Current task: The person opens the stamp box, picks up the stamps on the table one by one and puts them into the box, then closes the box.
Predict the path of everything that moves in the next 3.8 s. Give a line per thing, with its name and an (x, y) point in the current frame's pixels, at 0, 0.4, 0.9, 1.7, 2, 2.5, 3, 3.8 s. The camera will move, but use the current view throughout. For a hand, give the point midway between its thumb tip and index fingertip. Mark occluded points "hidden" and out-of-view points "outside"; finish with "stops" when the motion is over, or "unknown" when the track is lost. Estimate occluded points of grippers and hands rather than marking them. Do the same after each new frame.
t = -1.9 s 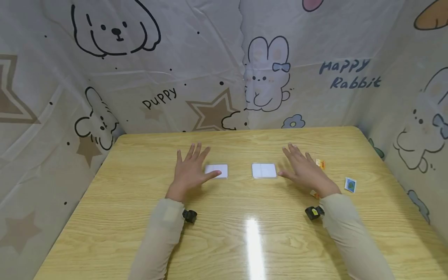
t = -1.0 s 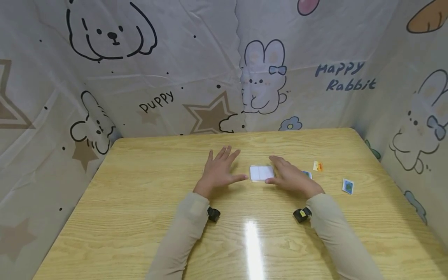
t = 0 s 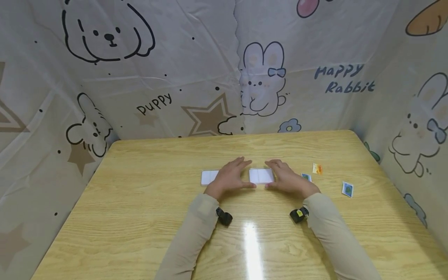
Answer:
clear plastic box lid: (262, 176) (262, 176) (261, 176) (263, 176) (265, 176) (267, 179) (267, 193) (268, 211)
right hand: (264, 172) (264, 173) (263, 174) (264, 174) (266, 174) (270, 178) (271, 189) (270, 207)

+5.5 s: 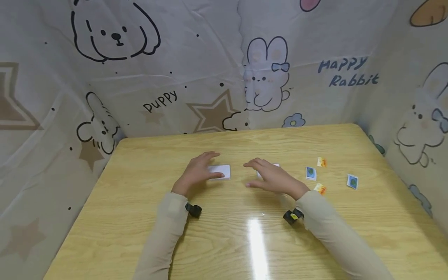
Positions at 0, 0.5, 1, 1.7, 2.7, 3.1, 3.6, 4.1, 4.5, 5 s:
clear plastic box lid: (220, 172) (220, 172) (220, 172) (218, 172) (218, 173) (218, 186) (220, 207) (220, 212) stops
left hand: (222, 164) (213, 167) (210, 171) stops
right hand: (243, 173) (232, 172) (223, 171) (222, 171) (222, 172) (222, 184) (224, 203) (224, 208) (225, 210) (231, 202)

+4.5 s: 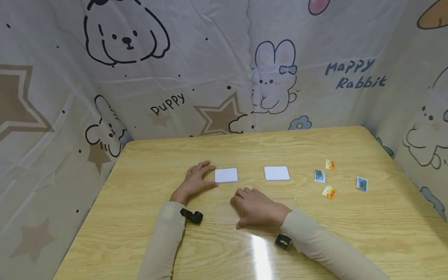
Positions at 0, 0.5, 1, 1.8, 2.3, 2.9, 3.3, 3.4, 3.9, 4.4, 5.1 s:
green and blue stamp: (319, 176) (319, 176) (319, 176) (319, 176) (321, 175) (320, 175) (313, 174) (309, 174) (282, 172) (274, 172) (270, 173)
left hand: (217, 174) (218, 172) (241, 156) (265, 162) (266, 168) (266, 172) stops
right hand: (233, 213) (239, 204) (276, 181) (309, 172) (315, 174) (315, 175) (308, 173) (304, 172) (278, 171) (270, 172) (271, 171)

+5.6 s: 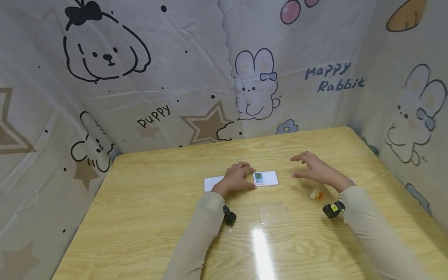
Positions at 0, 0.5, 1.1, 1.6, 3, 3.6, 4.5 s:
green and blue stamp: (348, 183) (348, 183) (349, 183) (349, 184) (311, 172) (281, 176) (271, 178)
right hand: (288, 166) (326, 170) (345, 179) (345, 182) (308, 173) (278, 175) (270, 176)

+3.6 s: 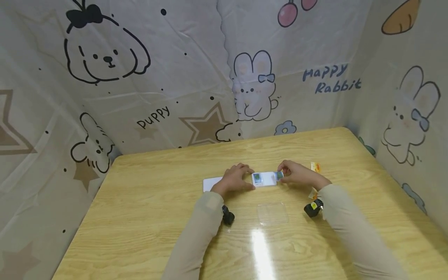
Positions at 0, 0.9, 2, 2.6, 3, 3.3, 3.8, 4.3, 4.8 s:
green and blue stamp: (279, 176) (270, 178) stops
left hand: (254, 178) (254, 178) (252, 174) (225, 167) (212, 177) (209, 180) (208, 184) stops
right hand: (277, 175) (269, 177) (276, 171) (297, 161) (306, 162) (313, 163) (312, 166) stops

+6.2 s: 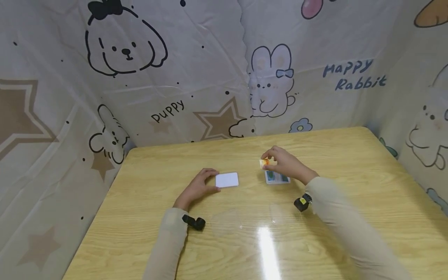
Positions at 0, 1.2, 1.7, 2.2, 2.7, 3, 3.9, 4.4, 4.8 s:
orange and yellow stamp: (265, 163) (221, 178) stops
right hand: (261, 163) (219, 179) (219, 179) (232, 178) (274, 182) (297, 183) (326, 192) (325, 194) (322, 193)

